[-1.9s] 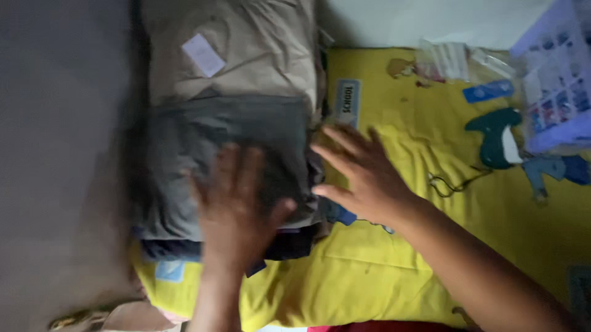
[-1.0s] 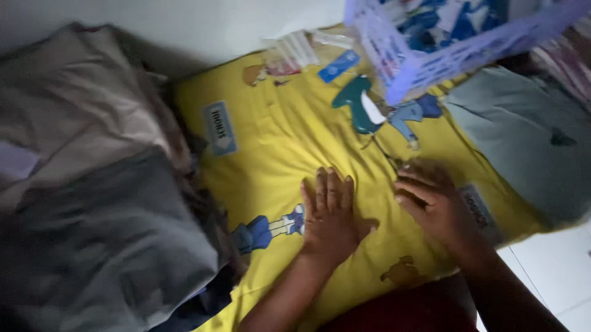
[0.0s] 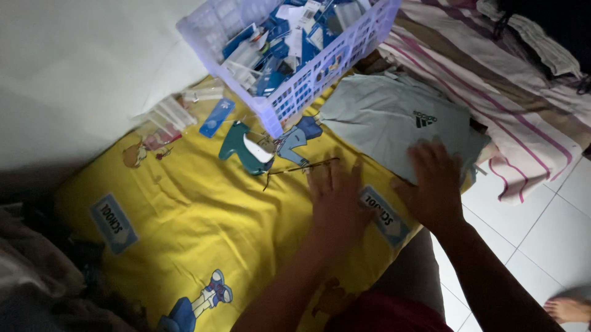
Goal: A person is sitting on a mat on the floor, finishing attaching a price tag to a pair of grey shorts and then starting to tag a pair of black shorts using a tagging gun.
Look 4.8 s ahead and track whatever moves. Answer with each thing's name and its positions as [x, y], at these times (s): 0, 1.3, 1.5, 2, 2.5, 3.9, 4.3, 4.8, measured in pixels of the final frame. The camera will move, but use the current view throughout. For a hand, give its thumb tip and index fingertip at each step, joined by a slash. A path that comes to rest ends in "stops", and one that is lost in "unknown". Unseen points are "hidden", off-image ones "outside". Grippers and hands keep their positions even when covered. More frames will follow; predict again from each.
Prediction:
dark navy shorts with white NY logo: hidden hidden hidden hidden hidden [571, 44] [563, 39] [548, 54]
stack of black and beige shorts: [545, 32] [545, 32] [545, 32] [545, 32] [545, 32] [553, 65] [545, 65] [532, 79]
left hand: [376, 209]/[357, 160] [405, 154]/[398, 124] [417, 156]/[416, 124] [419, 151]/[410, 136] [424, 144]/[420, 127] [530, 2]/[468, 21] [503, 21]/[473, 37] [476, 17]/[461, 38]
right hand: [389, 181]/[408, 152] [411, 183]/[427, 150] [442, 165]/[445, 156] [548, 92]/[554, 86] [542, 75]/[555, 64] outside outside/[585, 90] outside

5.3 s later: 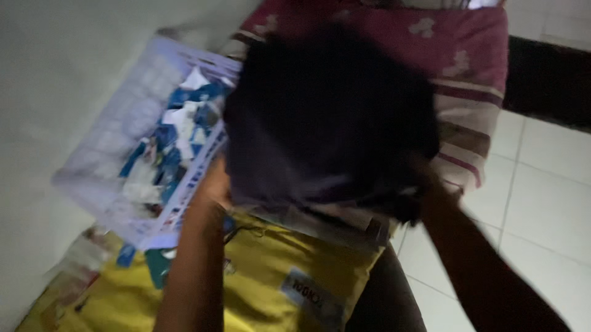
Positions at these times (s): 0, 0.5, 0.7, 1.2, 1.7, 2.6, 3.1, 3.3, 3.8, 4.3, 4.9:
dark navy shorts with white NY logo: [328, 120] [311, 154] [302, 171] [293, 184] [286, 182] [267, 228] outside outside outside outside outside
stack of black and beige shorts: [331, 148] [316, 179] [308, 191] [218, 242] stops
left hand: [235, 132]/[253, 148] [222, 182]/[226, 177] [204, 185]/[215, 194] [204, 232]/[199, 201] [210, 230]/[189, 217] [171, 297]/[172, 282] outside outside outside outside outside
right hand: [405, 125]/[396, 129] [378, 191]/[366, 181] [339, 199]/[369, 183] [338, 245]/[362, 186] [319, 265]/[305, 248] [315, 289]/[281, 278] outside outside outside outside outside

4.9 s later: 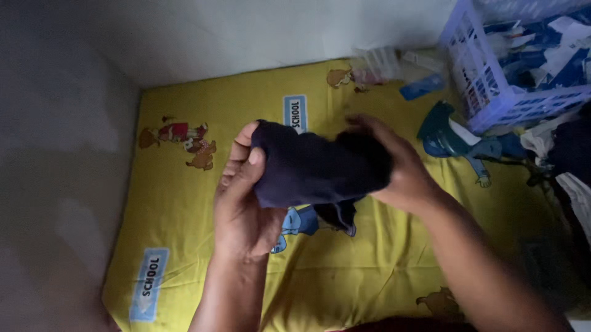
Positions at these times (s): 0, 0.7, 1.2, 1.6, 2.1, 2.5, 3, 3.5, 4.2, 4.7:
dark navy shorts with white NY logo: [319, 171] [315, 132] [332, 172] [334, 168] [326, 168] [325, 150] [324, 148] [312, 148] [325, 144] [332, 69]
left hand: [256, 154]/[256, 127] [242, 152]/[229, 125] [275, 240]/[276, 205] [293, 237]/[300, 206] [256, 156]/[265, 147] [283, 136]/[260, 111] [280, 128]/[245, 103] [242, 105]/[218, 91] [255, 113]/[211, 91] [215, 71]/[164, 36]
right hand: [347, 175]/[351, 120] [380, 113]/[378, 95] [389, 220]/[378, 203] [391, 186]/[381, 175] [370, 115]/[369, 113] [369, 127]/[393, 108] [378, 94]/[376, 90] [380, 121]/[382, 101] [415, 80]/[427, 69] [450, 35]/outside

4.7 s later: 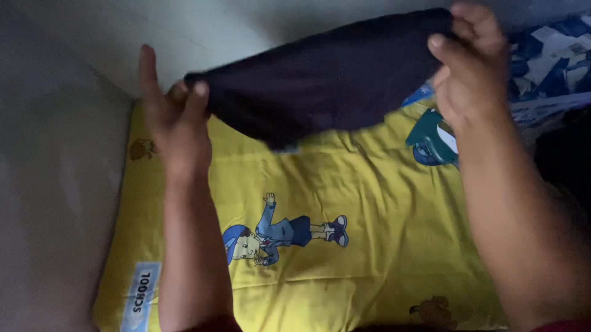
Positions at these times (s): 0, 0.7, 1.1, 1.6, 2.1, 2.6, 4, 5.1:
dark navy shorts with white NY logo: [319, 83] [324, 165] [329, 196] [329, 196] [328, 194] [332, 219] [322, 184] [322, 184]
left hand: [201, 89]/[149, 56] [255, 239]/[248, 212] [260, 242]/[253, 218] [336, 219]/[313, 177] [286, 275]/[293, 243] [206, 207]/[199, 200] [312, 192]/[300, 157] [331, 166]/[326, 156]
right hand: [431, 50]/[457, 15] [406, 208]/[408, 193] [396, 209]/[402, 190] [336, 213]/[338, 177] [405, 249]/[382, 222] [427, 211]/[430, 196] [330, 205]/[344, 167] [353, 153]/[351, 157]

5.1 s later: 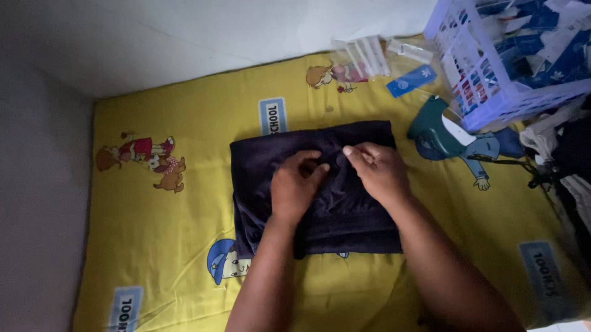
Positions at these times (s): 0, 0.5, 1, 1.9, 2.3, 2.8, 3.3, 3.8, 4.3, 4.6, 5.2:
dark navy shorts with white NY logo: [317, 189] [319, 195] [339, 183] [329, 190] [325, 197] [319, 182] [317, 170] [327, 190] stops
left hand: [326, 168]/[319, 157] [273, 199]/[229, 183] [310, 114]/[314, 109] [275, 197]/[259, 190] [256, 157]/[224, 142] [250, 158]/[248, 159] [275, 204]/[249, 193] [268, 219]/[241, 197] [303, 195]/[289, 175] [313, 211]/[301, 200] [296, 206]/[289, 186]
right hand: [350, 151]/[348, 155] [327, 143]/[334, 123] [377, 208]/[377, 188] [380, 166]/[394, 154] [380, 212]/[403, 207] [359, 123]/[366, 111] [355, 150]/[376, 139] [380, 175]/[399, 145] [330, 196]/[338, 155] [333, 195]/[339, 165] [320, 207]/[322, 199]

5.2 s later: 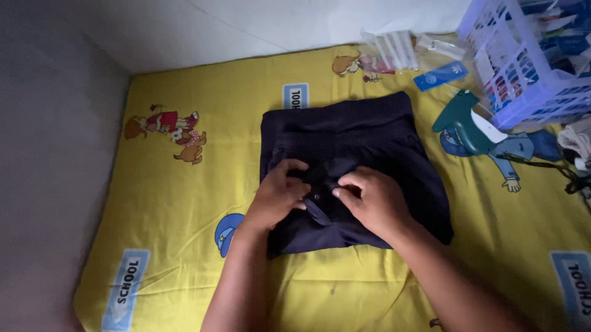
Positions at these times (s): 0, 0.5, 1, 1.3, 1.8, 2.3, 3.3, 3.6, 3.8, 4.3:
blue paper hang tag: [440, 76] [440, 76] [440, 76] [440, 76] [440, 76] [442, 78] [339, 170] [325, 185] [330, 190] [335, 189]
left hand: [312, 189]/[306, 171] [310, 193]/[308, 171] [311, 198]/[309, 168] [318, 194]/[319, 186] [328, 198]/[326, 196] [313, 196]/[319, 195] [312, 189]/[317, 188] [310, 189]/[314, 186] [310, 188]/[315, 185] [320, 200]/[318, 186]
right hand: [336, 191]/[339, 184] [343, 182]/[339, 178] [330, 192]/[325, 191] [330, 189]/[328, 187] [331, 190]/[331, 189] [423, 95]/[422, 96] [353, 171]/[349, 164] [324, 192]/[323, 174] [323, 190]/[322, 174] [328, 186]/[326, 177]

